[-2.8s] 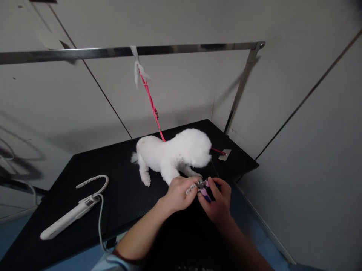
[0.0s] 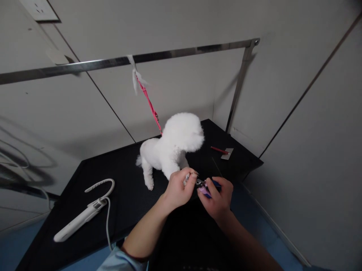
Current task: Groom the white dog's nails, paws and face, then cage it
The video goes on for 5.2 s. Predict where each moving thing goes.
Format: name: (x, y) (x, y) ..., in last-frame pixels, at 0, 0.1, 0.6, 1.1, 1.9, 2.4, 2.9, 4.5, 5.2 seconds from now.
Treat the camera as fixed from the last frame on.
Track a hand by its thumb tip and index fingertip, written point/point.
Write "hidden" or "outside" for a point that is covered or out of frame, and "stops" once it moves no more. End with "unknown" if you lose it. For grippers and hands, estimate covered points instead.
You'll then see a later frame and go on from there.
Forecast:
pink and purple nail clippers: (204, 188) (204, 188) (203, 187) (201, 188) (201, 189) (209, 193) (209, 191) (183, 180) (175, 191)
white dog: (169, 149) (169, 149) (164, 147) (163, 149) (165, 148) (168, 150) (169, 151) (175, 155) (172, 160)
left hand: (195, 174)/(196, 179) (195, 174)/(196, 180) (193, 173)/(194, 181) (191, 172)/(193, 181) (191, 173)/(193, 182) (200, 184)/(203, 186) (201, 185)/(204, 185) (182, 218)/(184, 204) unknown
right hand: (203, 185)/(206, 181) (202, 185)/(205, 181) (202, 184)/(204, 180) (201, 186)/(200, 179) (201, 187)/(198, 179) (209, 190)/(210, 184) (212, 190)/(210, 183) (175, 190)/(176, 185) (171, 193)/(175, 194)

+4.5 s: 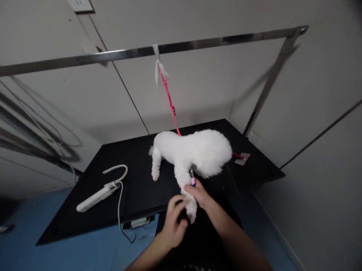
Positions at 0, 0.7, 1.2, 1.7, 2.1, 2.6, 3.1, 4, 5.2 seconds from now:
pink and purple nail clippers: (193, 179) (184, 188) (195, 202) (194, 198) (196, 196) (209, 180) (211, 184) (218, 194) (224, 191)
white dog: (188, 153) (183, 158) (186, 153) (187, 151) (187, 150) (182, 146) (178, 160) (170, 153) (168, 155)
right hand: (185, 188)/(185, 184) (179, 190)/(183, 191) (187, 205)/(190, 201) (188, 204)/(189, 198) (188, 200)/(190, 195) (196, 181)/(199, 177) unknown

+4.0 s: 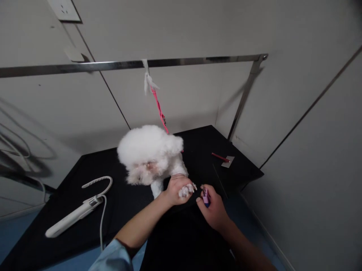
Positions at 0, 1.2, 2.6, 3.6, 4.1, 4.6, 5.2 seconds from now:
pink and purple nail clippers: (206, 196) (211, 192) (210, 190) (214, 192) (213, 196) (218, 195) (215, 192)
left hand: (192, 190)/(192, 189) (201, 195)/(207, 185) (202, 190)/(208, 182) (207, 190)/(210, 183) (208, 191)/(211, 186) (208, 191)/(211, 177) (208, 188)/(213, 171)
right hand: (200, 197)/(200, 189) (210, 187)/(206, 176) (210, 188)/(205, 175) (215, 186)/(211, 174) (216, 191)/(210, 180) (220, 190)/(214, 179) (221, 188)/(213, 178)

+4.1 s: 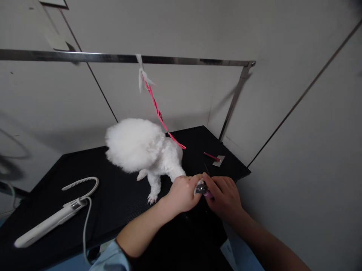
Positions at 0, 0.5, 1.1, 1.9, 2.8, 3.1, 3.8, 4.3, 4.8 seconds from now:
pink and purple nail clippers: (205, 191) (210, 190) (207, 187) (206, 185) (213, 181) (198, 187) (193, 192) (195, 190) (189, 181)
white dog: (153, 153) (152, 153) (150, 151) (154, 150) (149, 156) (147, 158) (147, 159) (151, 157) (149, 167)
left hand: (201, 187)/(203, 182) (200, 187)/(204, 174) (200, 184)/(206, 168) (202, 186)/(204, 179) (195, 181)/(200, 178) (182, 185)/(185, 189) (181, 183)/(184, 187) (183, 181)/(184, 187) (194, 231)/(200, 220)
right hand: (208, 186)/(202, 175) (212, 185)/(206, 175) (213, 183)/(206, 173) (213, 179)/(205, 172) (208, 182)/(206, 168) (191, 188)/(189, 180) (191, 186)/(185, 178) (192, 185)/(189, 178) (179, 186)/(181, 184)

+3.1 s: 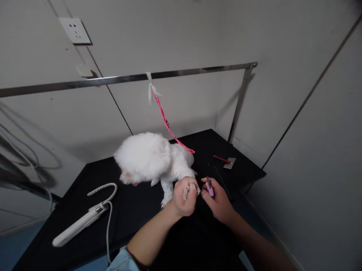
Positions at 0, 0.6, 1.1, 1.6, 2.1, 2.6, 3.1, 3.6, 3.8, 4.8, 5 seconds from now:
pink and purple nail clippers: (210, 189) (204, 192) (207, 191) (201, 183) (198, 183) (205, 207) (211, 209) (213, 203) (217, 202) (214, 196) (206, 196)
white dog: (161, 162) (160, 162) (164, 160) (162, 171) (160, 170) (160, 168) (157, 164) (156, 162) (156, 163) (162, 150) (161, 153)
left hand: (194, 185)/(197, 190) (193, 184)/(196, 187) (194, 182)/(196, 187) (209, 232)/(214, 221) (192, 214)/(197, 218) (195, 201)/(195, 212) (199, 213)/(206, 202) (202, 205)/(203, 196) (202, 204)/(204, 196) (201, 202)/(204, 195) (203, 200)/(202, 195)
right hand: (203, 189)/(200, 182) (202, 187)/(196, 179) (203, 187)/(200, 179) (191, 188)/(193, 187) (188, 190)/(190, 181) (195, 211)/(200, 206) (203, 203)/(199, 209) (205, 200)/(204, 201) (214, 207)/(211, 195) (216, 195)/(216, 194) (212, 191)/(206, 189)

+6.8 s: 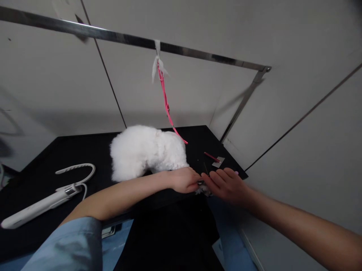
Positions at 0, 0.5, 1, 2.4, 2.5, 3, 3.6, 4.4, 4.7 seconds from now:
pink and purple nail clippers: (202, 182) (210, 173) (209, 176) (187, 161) (181, 159) (180, 161) (187, 187) (198, 204) (194, 205)
white dog: (148, 152) (147, 152) (149, 150) (146, 159) (142, 158) (144, 143) (163, 141) (170, 141) (170, 142)
left hand: (197, 186)/(196, 186) (198, 187)/(209, 181) (195, 188)/(206, 183) (127, 207)/(148, 185) (134, 209)/(153, 187) (166, 176)/(167, 165) (180, 185)/(178, 183) (188, 202)/(186, 196) (191, 201)/(185, 196)
right hand: (211, 180)/(203, 176) (215, 172)/(209, 166) (210, 177)/(206, 167) (185, 164)/(185, 162) (181, 164)/(182, 161) (177, 170)/(177, 165) (179, 192)/(182, 187) (194, 205)/(192, 195) (192, 206)/(191, 190)

